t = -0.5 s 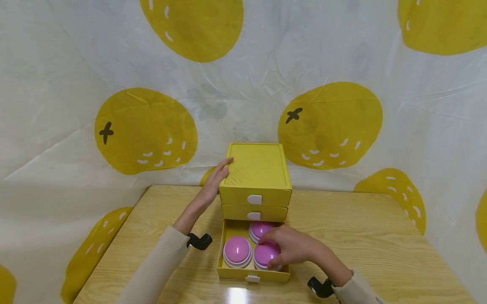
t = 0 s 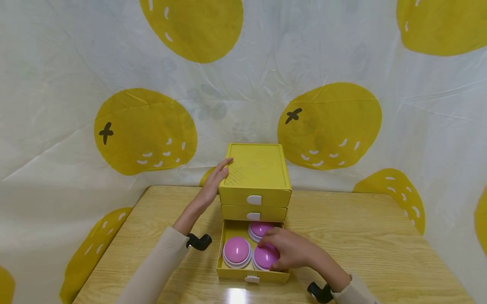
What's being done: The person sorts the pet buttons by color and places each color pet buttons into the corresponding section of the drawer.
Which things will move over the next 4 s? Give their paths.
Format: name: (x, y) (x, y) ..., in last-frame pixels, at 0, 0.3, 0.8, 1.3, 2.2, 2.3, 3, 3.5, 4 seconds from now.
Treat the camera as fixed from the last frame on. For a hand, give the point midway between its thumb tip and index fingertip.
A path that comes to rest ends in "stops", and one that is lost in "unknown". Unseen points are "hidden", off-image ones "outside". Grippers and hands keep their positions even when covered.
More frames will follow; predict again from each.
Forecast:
yellow drawer with white handle: (253, 254) (253, 254) (253, 254) (253, 254) (253, 254) (253, 254) (253, 250) (253, 243) (253, 235)
right hand: (270, 260) (270, 258) (268, 257) (265, 285) (260, 283) (260, 283) (260, 274) (261, 262) (261, 248)

